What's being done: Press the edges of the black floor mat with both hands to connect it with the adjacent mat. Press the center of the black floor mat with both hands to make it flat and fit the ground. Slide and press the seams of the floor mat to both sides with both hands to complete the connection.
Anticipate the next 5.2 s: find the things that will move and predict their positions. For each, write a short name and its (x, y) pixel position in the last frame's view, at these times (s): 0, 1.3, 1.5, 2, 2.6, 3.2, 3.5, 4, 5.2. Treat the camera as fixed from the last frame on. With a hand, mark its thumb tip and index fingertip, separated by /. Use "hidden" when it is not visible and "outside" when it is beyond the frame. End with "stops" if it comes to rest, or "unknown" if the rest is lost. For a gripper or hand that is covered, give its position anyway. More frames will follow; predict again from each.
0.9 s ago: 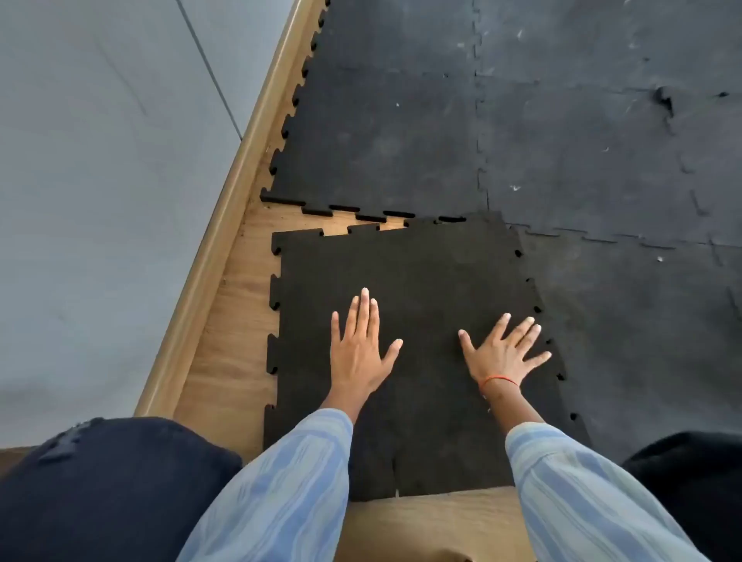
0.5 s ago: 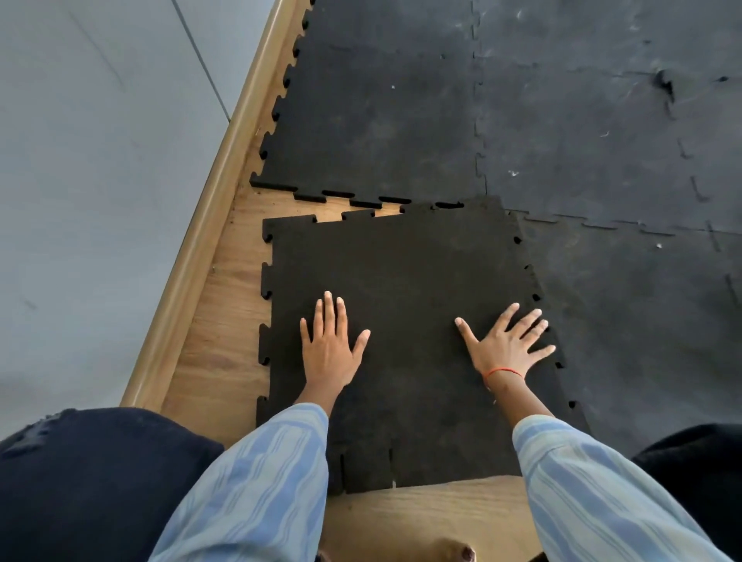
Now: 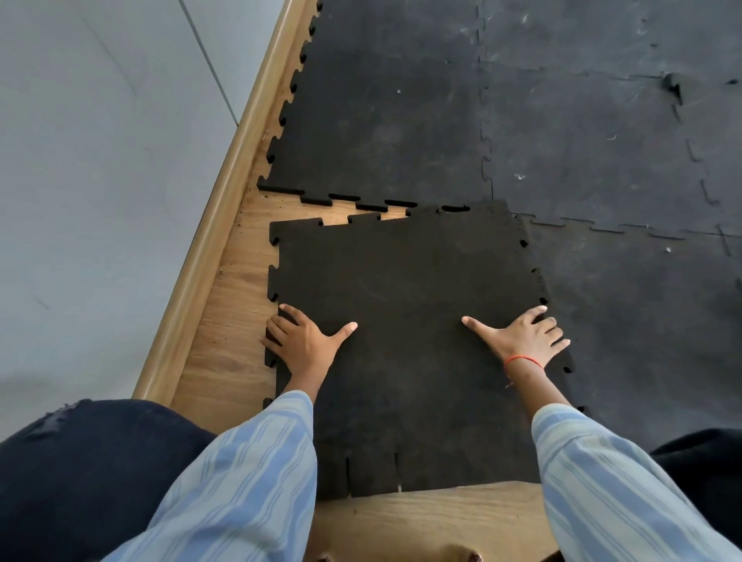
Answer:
black interlocking floor mat: (407, 337) (385, 329) (374, 326) (352, 339) (358, 337) (362, 332) (357, 325) (355, 325) (362, 309)
left hand: (354, 323)/(282, 307) (286, 262)/(247, 275) (307, 245)/(284, 263) (306, 285)/(258, 273) (304, 287)/(241, 266) (280, 257)/(234, 269) (264, 241)/(221, 262) (304, 262)/(248, 251) (368, 285)/(309, 255)
right hand: (465, 317)/(547, 310) (491, 287)/(513, 312) (475, 278)/(497, 301) (454, 303)/(471, 325) (466, 318)/(499, 324) (467, 282)/(492, 308) (481, 276)/(493, 304) (477, 299)/(502, 300) (455, 321)/(490, 307)

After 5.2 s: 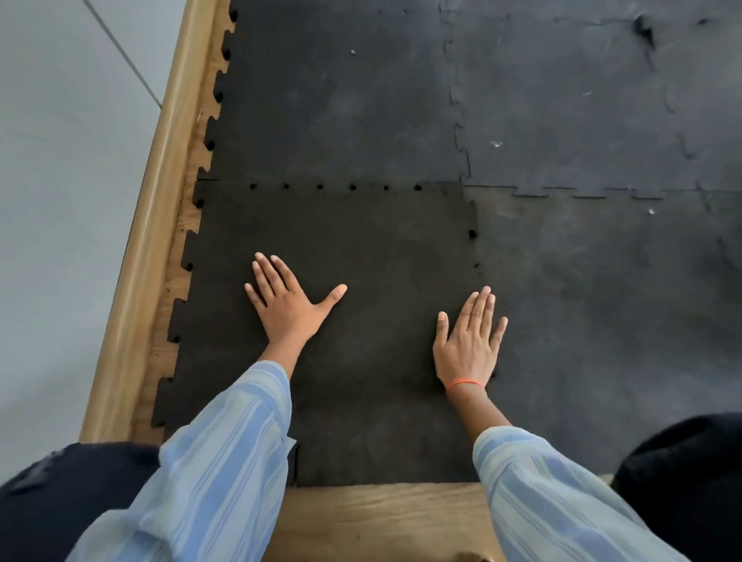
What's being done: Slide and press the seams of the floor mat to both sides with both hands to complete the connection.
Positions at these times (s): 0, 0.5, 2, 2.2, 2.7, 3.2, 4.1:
left hand: (344, 287)/(272, 260) (344, 288)/(272, 260) (371, 239)/(329, 199) (372, 231)/(349, 194) (332, 218)/(308, 191) (314, 224)/(245, 190) (358, 311)/(322, 284)
right hand: (444, 315)/(479, 295) (438, 336)/(478, 313) (429, 208)/(454, 184) (410, 216)/(414, 187) (368, 216)/(369, 189) (391, 223)/(421, 191) (442, 327)/(470, 303)

